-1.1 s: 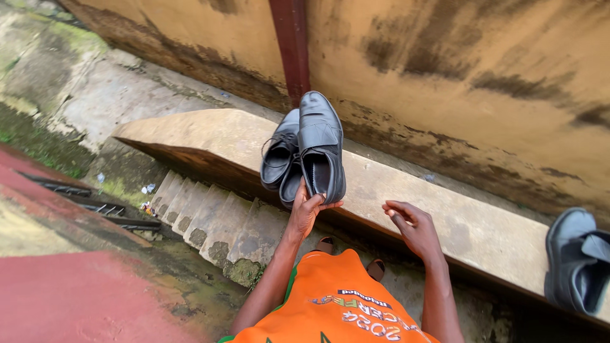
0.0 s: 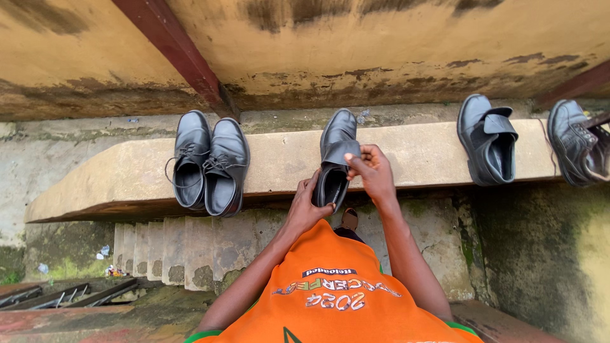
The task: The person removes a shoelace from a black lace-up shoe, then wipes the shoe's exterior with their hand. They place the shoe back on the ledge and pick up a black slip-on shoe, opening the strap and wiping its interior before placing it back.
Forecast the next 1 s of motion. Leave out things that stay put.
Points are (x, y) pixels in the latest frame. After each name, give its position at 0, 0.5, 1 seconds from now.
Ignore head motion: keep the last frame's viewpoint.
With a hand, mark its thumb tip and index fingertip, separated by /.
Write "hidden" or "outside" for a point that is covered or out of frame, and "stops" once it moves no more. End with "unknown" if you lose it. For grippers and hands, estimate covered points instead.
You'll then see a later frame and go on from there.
black slip-on shoe with strap: (337, 158) (340, 167) (334, 171)
left hand: (333, 208)/(317, 168) (335, 206)/(319, 176) (320, 180)/(317, 166)
right hand: (348, 157)/(352, 152) (331, 177)/(335, 167) (343, 186)/(344, 173)

